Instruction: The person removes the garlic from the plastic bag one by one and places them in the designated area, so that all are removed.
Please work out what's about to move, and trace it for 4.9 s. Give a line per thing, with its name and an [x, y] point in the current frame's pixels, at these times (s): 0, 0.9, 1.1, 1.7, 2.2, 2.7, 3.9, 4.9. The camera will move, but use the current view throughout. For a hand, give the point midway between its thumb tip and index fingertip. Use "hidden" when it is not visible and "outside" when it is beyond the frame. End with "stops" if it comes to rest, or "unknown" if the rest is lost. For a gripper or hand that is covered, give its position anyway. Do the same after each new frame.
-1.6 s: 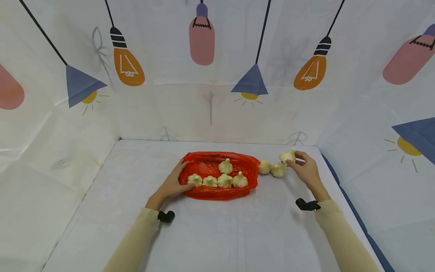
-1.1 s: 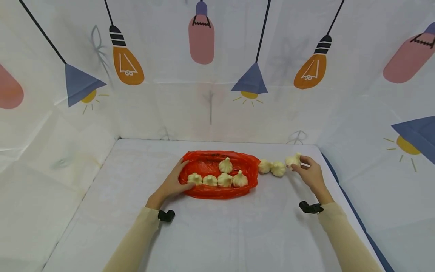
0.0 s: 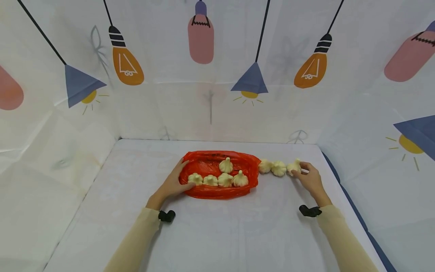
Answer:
right hand: [299, 167] [298, 166] [299, 165] [299, 152] [282, 150] [258, 153] [230, 159] [222, 166]

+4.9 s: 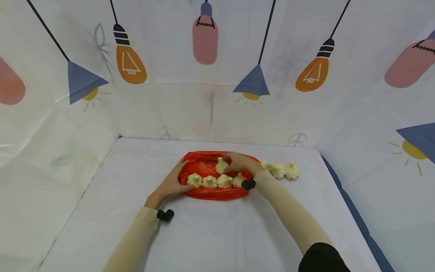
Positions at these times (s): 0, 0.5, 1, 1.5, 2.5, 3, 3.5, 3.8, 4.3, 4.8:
white garlic bulb: [222, 166] [222, 166] [221, 165] [220, 162] [240, 160] [260, 158] [279, 158] [286, 156] [298, 157] [307, 162]
right hand: [223, 166] [223, 167] [221, 166] [221, 163] [243, 161] [265, 158] [284, 158] [292, 157] [304, 158] [315, 164]

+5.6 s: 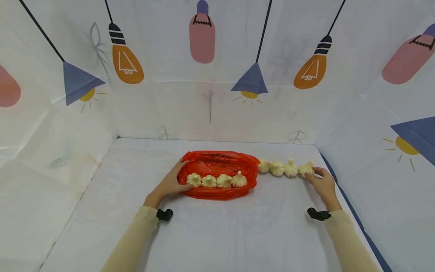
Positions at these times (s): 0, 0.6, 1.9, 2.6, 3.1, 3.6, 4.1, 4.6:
right hand: [313, 172] [312, 172] [313, 173] [317, 170] [312, 155] [287, 148] [251, 150] [213, 159]

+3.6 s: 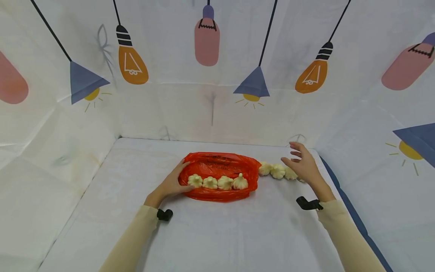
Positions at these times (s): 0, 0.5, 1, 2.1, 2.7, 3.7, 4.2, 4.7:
white garlic bulb: [195, 181] [195, 181] [195, 181] [195, 181] [194, 182] [201, 173] [213, 168] [237, 163]
right hand: [289, 151] [252, 152] [215, 160] [195, 183] [194, 185] [201, 175] [214, 168] [241, 163]

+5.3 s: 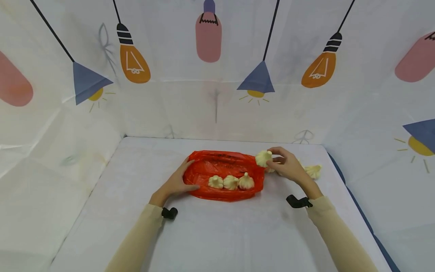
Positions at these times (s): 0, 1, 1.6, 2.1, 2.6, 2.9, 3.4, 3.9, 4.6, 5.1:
white garlic bulb: [264, 159] [278, 170] [273, 178] [273, 180] stops
right hand: [269, 158] [284, 172] [280, 179] [279, 181] [278, 181] [277, 181] [278, 181] [281, 181] [282, 171] [259, 163]

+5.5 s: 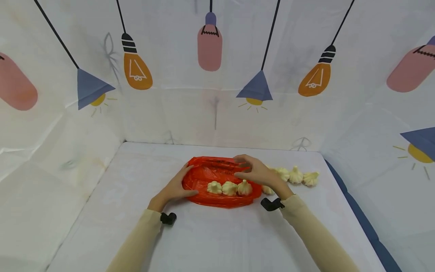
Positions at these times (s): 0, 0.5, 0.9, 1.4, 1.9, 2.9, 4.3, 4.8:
white garlic bulb: [214, 187] [214, 187] [214, 187] [213, 187] [211, 187] [212, 181] [217, 179] [224, 177]
right hand: [234, 169] [220, 174] [214, 179] [210, 186] [210, 190] [211, 181] [218, 180] [226, 177]

